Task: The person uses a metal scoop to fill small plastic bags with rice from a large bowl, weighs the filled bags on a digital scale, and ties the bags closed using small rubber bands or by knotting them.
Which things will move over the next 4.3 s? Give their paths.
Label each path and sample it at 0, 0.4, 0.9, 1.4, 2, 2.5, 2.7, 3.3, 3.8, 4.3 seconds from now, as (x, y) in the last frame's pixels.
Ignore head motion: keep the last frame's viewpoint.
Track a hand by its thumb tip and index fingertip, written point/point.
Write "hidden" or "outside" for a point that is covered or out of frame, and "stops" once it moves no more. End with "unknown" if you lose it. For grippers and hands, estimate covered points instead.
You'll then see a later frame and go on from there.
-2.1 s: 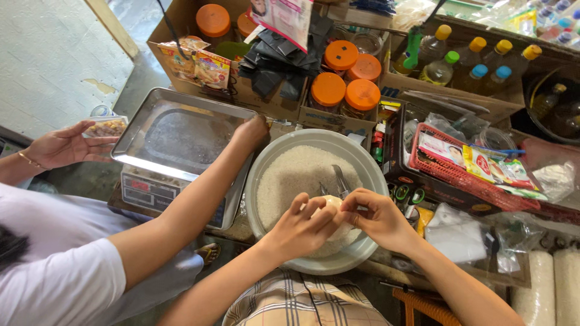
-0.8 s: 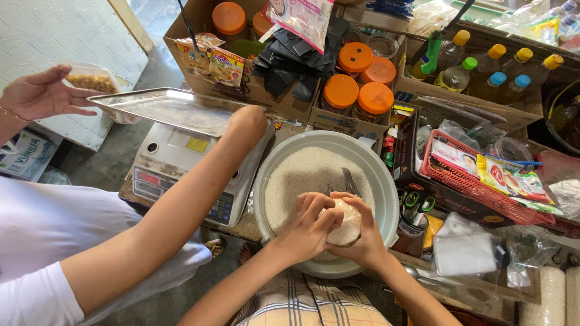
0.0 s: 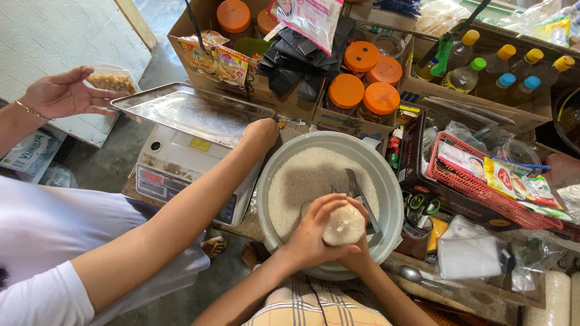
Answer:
filled plastic bag of rice: (343, 225) (343, 206) (369, 197) (370, 204) (422, 267) outside outside outside outside outside
left hand: (358, 252)/(346, 201) (335, 220)/(331, 188) (312, 189)/(331, 192) (308, 194)/(314, 210) (372, 225)/(383, 236) (481, 287)/(471, 286) (545, 314)/(524, 305) outside outside outside
right hand: (322, 238)/(351, 203) (325, 222)/(341, 196) (359, 208)/(380, 180) (398, 206)/(404, 188) (480, 290)/(472, 254) outside outside outside outside outside

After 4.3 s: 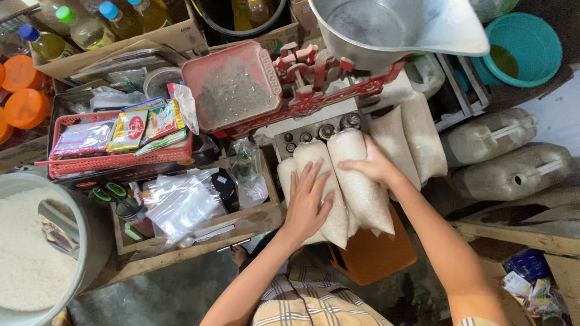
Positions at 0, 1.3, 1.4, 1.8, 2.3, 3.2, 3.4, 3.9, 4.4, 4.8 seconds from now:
filled plastic bag of rice: (360, 181) (376, 192) (374, 191) (370, 188) (357, 173) stops
clear plastic bag: hidden hidden hidden hidden hidden hidden hidden (166, 211) (150, 224) (207, 204)
stack of empty plastic bags: (184, 204) (184, 204) (184, 204) (184, 204) (184, 204) (184, 204) (181, 189) (192, 188) (197, 204) (241, 232)
left hand: (331, 194)/(328, 172) (359, 162)/(393, 165) (362, 159)/(385, 163) (360, 159)/(380, 160) (335, 184)/(369, 168) (109, 269)/(109, 261) (111, 259)/(109, 249) (124, 245)/(115, 231) (153, 228)/(123, 205) (220, 216)/(210, 198)
right hand: (341, 165)/(349, 134) (384, 229)/(399, 209) (380, 226)/(395, 207) (368, 221)/(392, 201) (369, 208)/(391, 187) (160, 238)/(155, 218) (148, 223)/(149, 193) (152, 199)/(157, 196) (139, 194)/(150, 193) (190, 185)/(194, 185)

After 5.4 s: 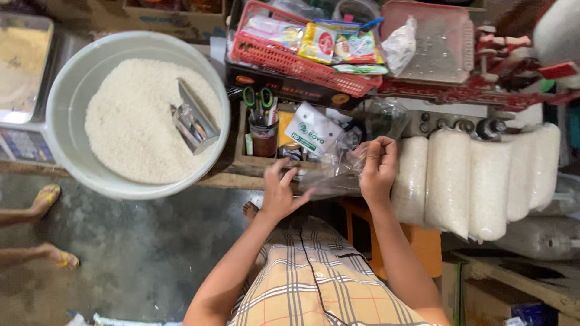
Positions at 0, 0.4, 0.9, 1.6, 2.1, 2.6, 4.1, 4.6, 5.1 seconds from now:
clear plastic bag: (335, 170) (313, 179) (262, 235) (248, 275) (269, 254) (260, 233) (246, 282) (264, 260) (281, 214)
stack of empty plastic bags: hidden hidden hidden (283, 199) (283, 199) (295, 208) (288, 253) (306, 189) (335, 168)
left hand: (310, 188)/(294, 168) (321, 189)/(298, 156) (242, 218)/(247, 210) (230, 275)/(237, 273) (259, 239)/(260, 245) (265, 221)/(266, 207) (226, 269)/(237, 270) (214, 222)/(226, 226) (257, 179)/(264, 179)
right hand: (374, 143)/(371, 144) (329, 149)/(326, 151) (266, 220)/(262, 211) (282, 264)/(285, 256) (279, 226)/(280, 214) (291, 214)/(301, 202) (289, 257)/(287, 239) (305, 198)/(307, 172) (340, 167)/(367, 147)

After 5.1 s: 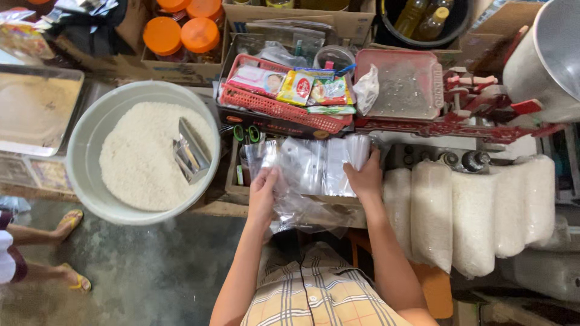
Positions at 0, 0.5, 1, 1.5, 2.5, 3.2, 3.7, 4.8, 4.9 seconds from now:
clear plastic bag: (295, 204) (302, 185) (303, 175) (288, 164) (185, 216) (117, 255) (41, 216) (94, 163) (85, 158)
stack of empty plastic bags: (343, 166) (360, 156) (363, 157) (362, 158) (382, 154) stops
left hand: (274, 173)/(280, 173) (288, 150)/(293, 152) (294, 142)/(298, 142) (262, 141)/(262, 134) (171, 216)/(130, 208) (74, 200)/(94, 208) (20, 170)/(42, 181) (97, 153)/(95, 154) (89, 142)/(87, 143)
right hand: (347, 164)/(371, 146) (349, 164)/(381, 138) (322, 152)/(331, 140) (350, 141)/(373, 121) (190, 184)/(190, 182) (90, 209)/(110, 215) (54, 194)/(55, 190) (104, 148)/(110, 140) (97, 159)/(93, 149)

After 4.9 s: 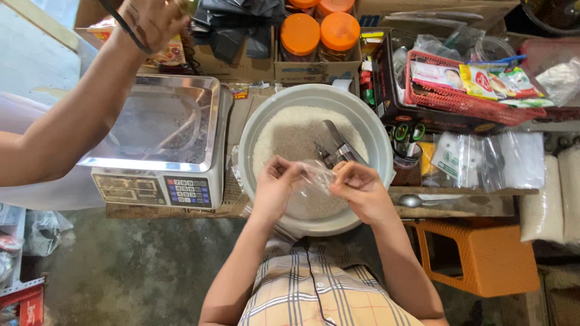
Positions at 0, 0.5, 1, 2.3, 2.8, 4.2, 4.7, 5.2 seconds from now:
clear plastic bag: (310, 186) (310, 154) (310, 145) (299, 142) (304, 143) (295, 145) (275, 135) (281, 142)
metal scoop: (337, 148) (337, 148) (359, 140) (323, 169) (331, 137) (372, 122) (347, 137) (329, 172)
left hand: (300, 167)/(296, 168) (288, 144)/(295, 139) (302, 128)/(312, 115) (281, 138)/(289, 114) (303, 159)/(308, 118) (290, 136)/(290, 95) (267, 125)/(264, 81) (275, 132)/(276, 90)
right hand: (335, 188)/(339, 179) (336, 152)/(337, 147) (333, 147)/(337, 132) (331, 170)/(334, 166) (347, 146)/(353, 139) (363, 139)/(358, 124) (341, 164)/(335, 159) (327, 175)/(330, 174)

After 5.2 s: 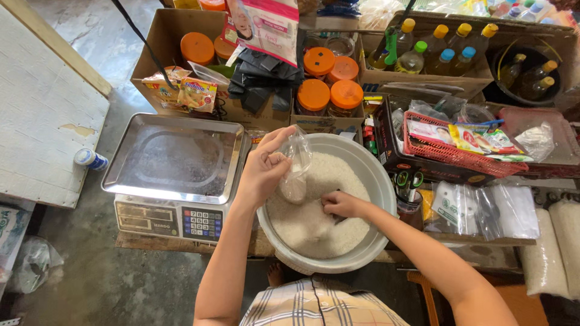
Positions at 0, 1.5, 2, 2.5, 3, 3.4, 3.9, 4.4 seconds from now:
clear plastic bag: (295, 170) (307, 173) (300, 179) (297, 171) (296, 173) stops
metal scoop: (326, 210) (335, 154) (347, 126) (361, 153) (347, 177) (341, 204) (330, 214) (341, 192)
left hand: (290, 161)/(293, 128) (318, 162)/(325, 132) (305, 160)/(312, 126) (291, 155)/(292, 129) (283, 158)/(292, 139) (282, 157)/(290, 138) (284, 158)/(291, 135) (287, 156)/(295, 133)
right hand: (325, 210)/(328, 210) (336, 149)/(346, 146) (319, 156)/(319, 135) (348, 178)/(353, 164) (344, 198)/(338, 194) (335, 219)/(336, 218) (336, 213)/(345, 212) (353, 186)/(363, 189)

